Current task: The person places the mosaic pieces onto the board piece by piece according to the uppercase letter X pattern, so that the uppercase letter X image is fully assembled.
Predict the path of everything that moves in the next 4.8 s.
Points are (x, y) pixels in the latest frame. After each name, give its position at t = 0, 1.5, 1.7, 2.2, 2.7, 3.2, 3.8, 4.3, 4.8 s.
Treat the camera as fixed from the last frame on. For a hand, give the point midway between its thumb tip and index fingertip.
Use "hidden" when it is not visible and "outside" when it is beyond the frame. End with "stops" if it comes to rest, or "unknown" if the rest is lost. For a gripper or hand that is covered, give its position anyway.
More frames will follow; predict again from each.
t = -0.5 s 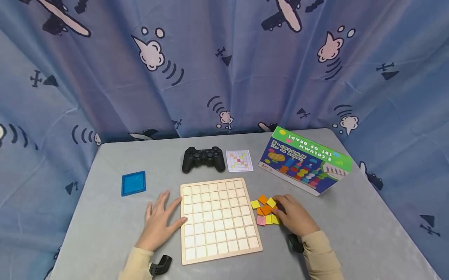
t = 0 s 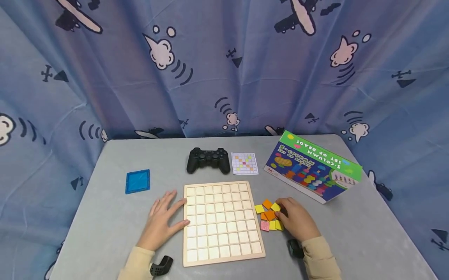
yellow square mosaic tile: (276, 207) (201, 200) stops
right hand: (283, 208) (211, 199) (209, 198) (208, 199) (208, 199) (227, 197) (283, 224) (286, 228) (286, 228)

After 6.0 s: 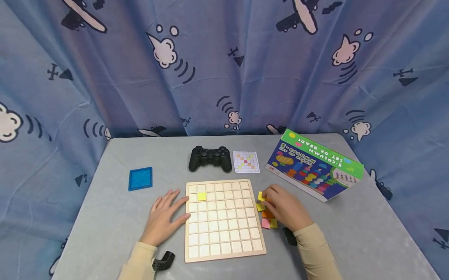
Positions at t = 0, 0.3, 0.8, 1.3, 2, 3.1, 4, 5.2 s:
yellow square mosaic tile: (261, 196) (248, 191) (238, 193) stops
right hand: (269, 200) (255, 194) (245, 194) (244, 194) (244, 194) (255, 193) (274, 202) (274, 203)

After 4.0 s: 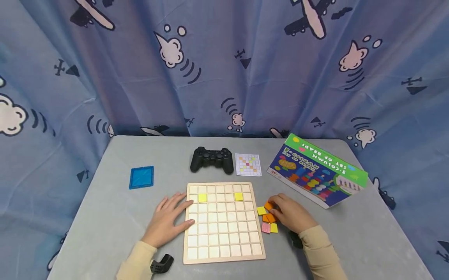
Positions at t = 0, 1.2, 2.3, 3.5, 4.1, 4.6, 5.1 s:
orange square mosaic tile: (269, 205) (269, 206) (245, 197) (212, 206) stops
right hand: (275, 206) (275, 207) (254, 198) (220, 206) stops

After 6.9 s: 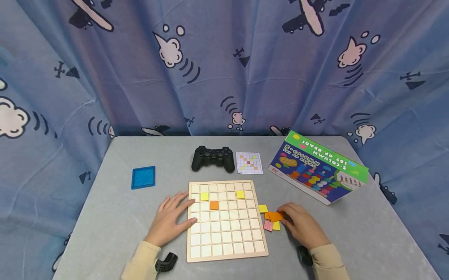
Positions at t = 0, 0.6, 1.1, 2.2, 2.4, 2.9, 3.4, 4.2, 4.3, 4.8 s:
orange square mosaic tile: (281, 215) (284, 215) (275, 202) (233, 204) stops
right hand: (286, 215) (290, 217) (283, 207) (240, 205) (239, 205) (239, 206) (238, 205) (246, 204) (253, 205) (283, 219)

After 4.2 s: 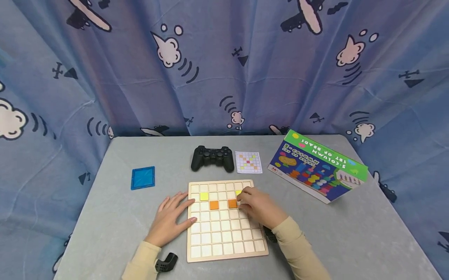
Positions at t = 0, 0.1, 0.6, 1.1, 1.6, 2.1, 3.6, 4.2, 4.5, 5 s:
orange square mosaic tile: (273, 216) (273, 216) (273, 216) (273, 216) (273, 216) (262, 209) (224, 213) stops
right hand: (246, 204) (253, 205) (283, 218) (281, 216) (280, 218) (271, 212) (232, 215) (231, 215) (231, 215) (236, 212)

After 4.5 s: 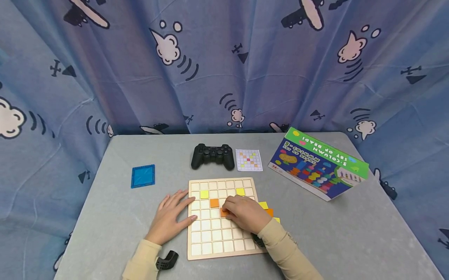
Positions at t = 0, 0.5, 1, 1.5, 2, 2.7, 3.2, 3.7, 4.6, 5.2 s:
yellow square mosaic tile: hidden hidden hidden (277, 223) (277, 223) (280, 220) (257, 211) (231, 216) (216, 223) (215, 223)
right hand: (231, 213) (237, 211) (267, 215) (281, 224) (282, 224) (288, 223) (265, 215) (240, 219) (225, 225) (224, 226)

